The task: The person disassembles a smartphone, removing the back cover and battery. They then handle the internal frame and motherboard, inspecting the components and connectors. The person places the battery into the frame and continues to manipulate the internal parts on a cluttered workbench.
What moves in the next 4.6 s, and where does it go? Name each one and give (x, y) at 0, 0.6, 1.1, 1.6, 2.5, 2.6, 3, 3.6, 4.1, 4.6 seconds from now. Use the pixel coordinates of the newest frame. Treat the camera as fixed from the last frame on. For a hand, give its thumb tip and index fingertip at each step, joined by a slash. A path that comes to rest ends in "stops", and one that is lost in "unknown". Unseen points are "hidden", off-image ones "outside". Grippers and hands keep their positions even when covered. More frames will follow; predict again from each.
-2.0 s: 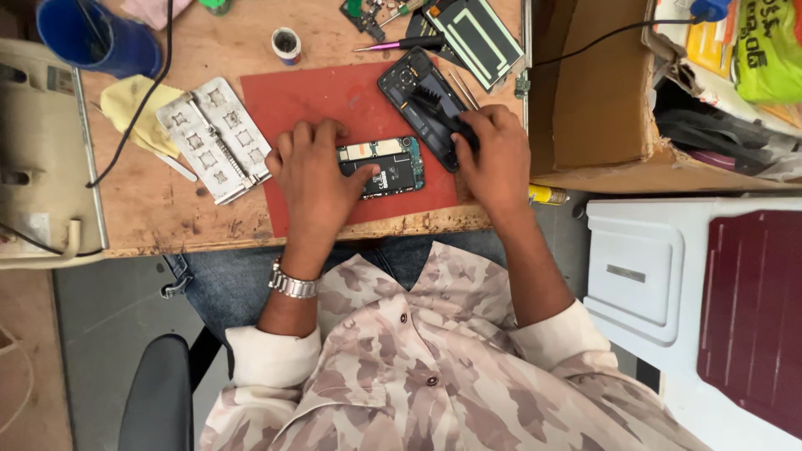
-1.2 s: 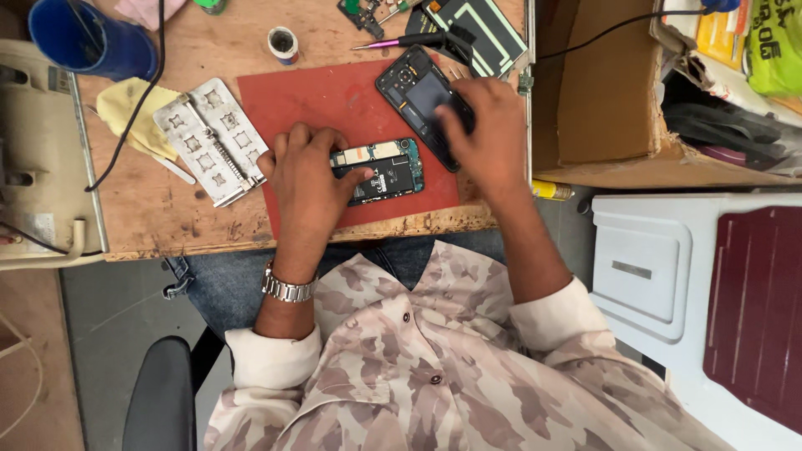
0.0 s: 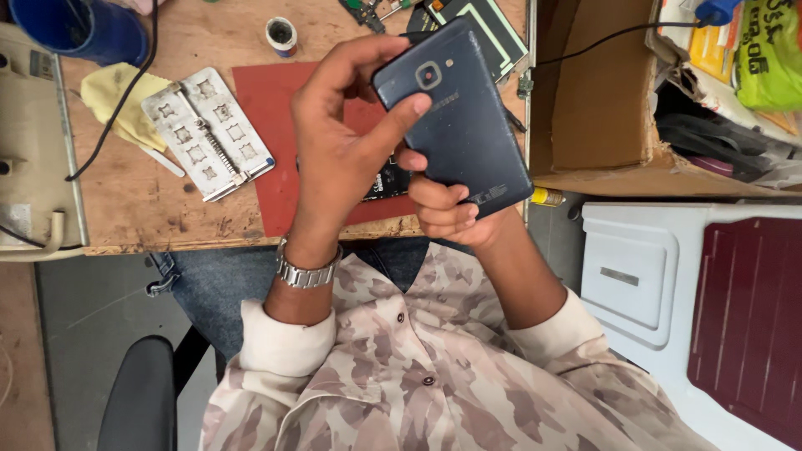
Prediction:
dark blue phone back cover: (454, 118) (447, 135) (424, 171) (404, 156) (364, 134) (363, 132) (342, 131) (359, 136) (336, 162) (367, 163)
left hand: (423, 98)/(400, 49) (368, 96)/(383, 76) (360, 95)/(382, 61) (307, 105)/(395, 72) (267, 127)/(353, 65) (268, 125)/(351, 63) (222, 97)/(312, 39) (246, 106)/(333, 53) (286, 135)/(321, 96) (361, 116)/(344, 97)
right hand: (469, 106)/(425, 169) (446, 119)/(420, 188) (430, 144)/(403, 162) (449, 157)/(451, 143) (399, 198)/(407, 185) (392, 209)/(395, 180) (384, 204)/(391, 174) (396, 183)/(413, 148) (404, 208)/(400, 206) (412, 190)/(436, 133)

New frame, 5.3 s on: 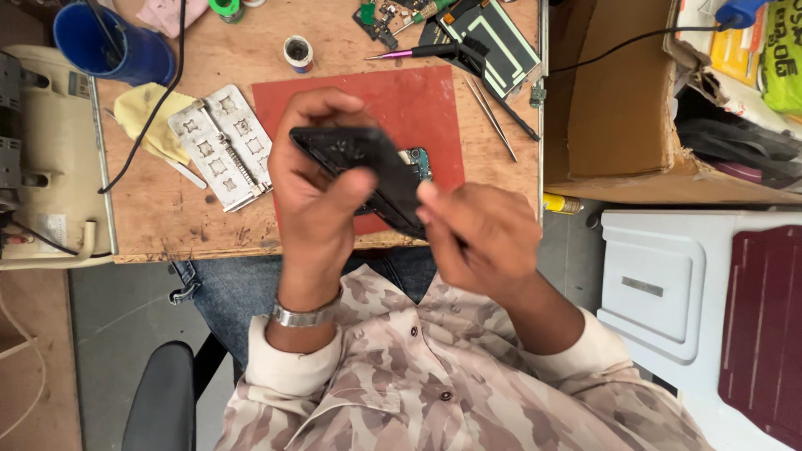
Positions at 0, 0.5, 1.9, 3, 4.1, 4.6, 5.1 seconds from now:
dark blue phone back cover: (366, 175) (360, 205) (488, 104) (454, 120) (455, 107) stops
phone frame with motherboard and battery: (411, 165) (411, 165) (411, 165) (358, 186) (372, 177) stops
left hand: (374, 176)/(355, 120) (337, 222)/(333, 161) (320, 137)/(314, 127) (323, 187)/(313, 160) (326, 182)/(314, 153) (317, 191)/(310, 159) (353, 184)/(324, 159)
right hand: (429, 206)/(432, 181) (413, 255)/(390, 239) (482, 121)/(461, 109) (372, 190)/(374, 196) (450, 137)/(457, 118) (460, 142)/(489, 96) (461, 140)/(491, 96)

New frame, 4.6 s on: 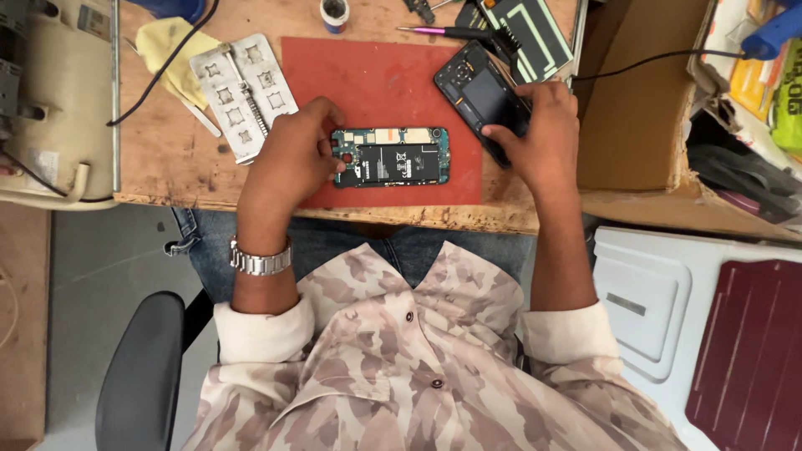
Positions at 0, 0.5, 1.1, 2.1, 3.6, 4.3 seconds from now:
phone frame with motherboard and battery: (390, 157) (395, 156) (389, 159) (390, 158) (384, 112) (426, 113)
left hand: (336, 162)/(335, 128) (376, 160)/(351, 130) (403, 177)/(387, 165) (385, 180)/(379, 159) (331, 127)/(327, 100) (397, 141)/(386, 122)
right hand: (485, 134)/(521, 92) (485, 133)/(522, 93) (483, 135)/(518, 95) (481, 146)/(496, 113) (409, 111)/(410, 110) (458, 109)/(430, 114)

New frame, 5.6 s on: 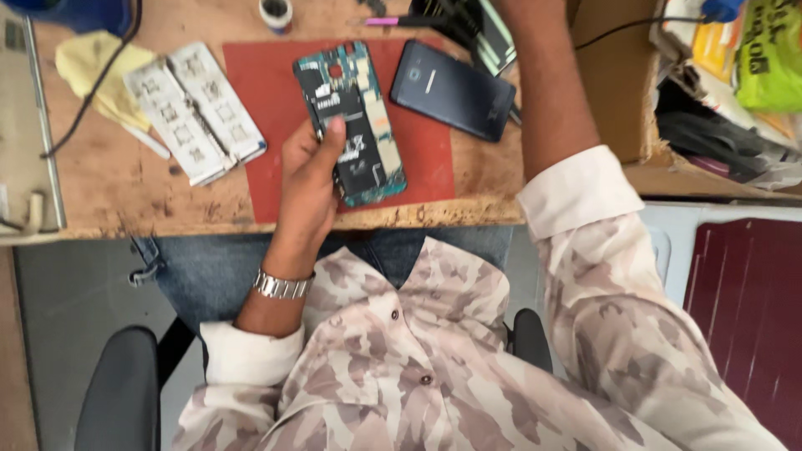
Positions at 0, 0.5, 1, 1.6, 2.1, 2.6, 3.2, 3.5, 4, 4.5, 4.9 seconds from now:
phone frame with motherboard and battery: (350, 123) (339, 119) (343, 105) (294, 91) (246, 101) (248, 103) (242, 102) (243, 104) (254, 101) (248, 102) (257, 107)
tiny silver connector component: hidden hidden hidden (359, 160) (353, 148) (350, 152) (344, 149) (348, 149) (350, 151) (347, 148) (352, 156)
left hand: (338, 123)/(356, 120) (319, 114)/(345, 107) (366, 156)/(346, 97) (342, 143)/(283, 76) (312, 137)/(223, 92) (324, 147)/(213, 101) (326, 151)/(210, 105) (328, 151)/(207, 107) (336, 152)/(214, 106) (329, 159)/(229, 105) (335, 165)/(236, 105)

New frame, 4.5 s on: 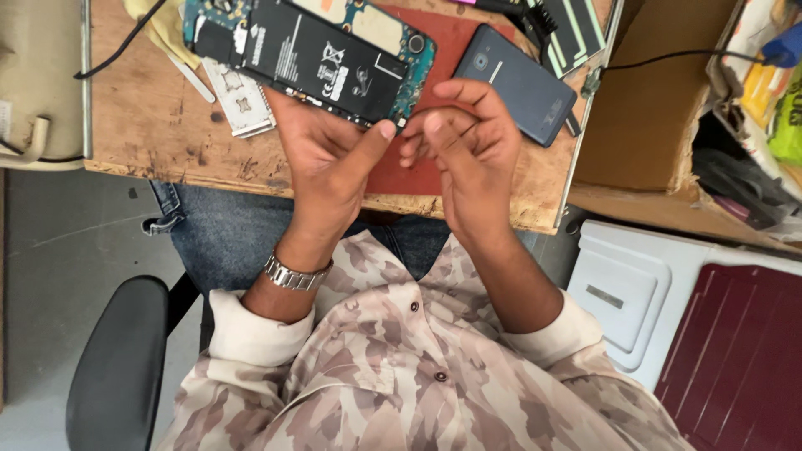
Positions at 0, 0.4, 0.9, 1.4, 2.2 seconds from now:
phone frame with motherboard and battery: (309, 53) (321, 59) (305, 62) (347, 97) (316, 65)
left hand: (384, 129)/(284, 52) (389, 137)/(294, 54) (383, 137)/(271, 58) (416, 164)/(403, 127) (401, 148)/(305, 82)
right hand: (429, 121)/(440, 91) (412, 129)/(435, 95) (417, 136)/(432, 96) (425, 134)/(452, 111) (420, 135)/(451, 122)

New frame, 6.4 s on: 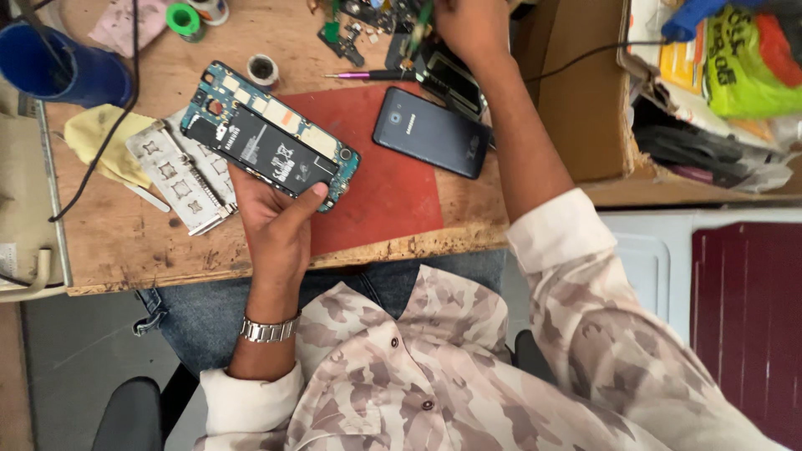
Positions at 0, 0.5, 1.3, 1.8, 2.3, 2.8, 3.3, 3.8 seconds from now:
phone frame with motherboard and battery: (269, 135) (278, 140) (331, 192) (353, 200) (350, 208) (340, 213) (328, 219) (327, 222)
small black camera module: hidden hidden (432, 129) (440, 165) (382, 171) (354, 160) (353, 168) (350, 172)
left hand: (323, 185)/(253, 123) (312, 178)/(259, 121) (327, 181)/(338, 174) (348, 195)/(357, 181) (344, 194)/(354, 183) (348, 193)/(349, 179) (340, 191)/(331, 191) (342, 189)/(337, 186)
right hand: outside (449, 4)/(454, 1) (429, 137)/(438, 108) (442, 172)/(437, 149) (389, 180)/(384, 172) (365, 162)/(357, 150) (359, 171)/(357, 161) (358, 172)/(357, 162)

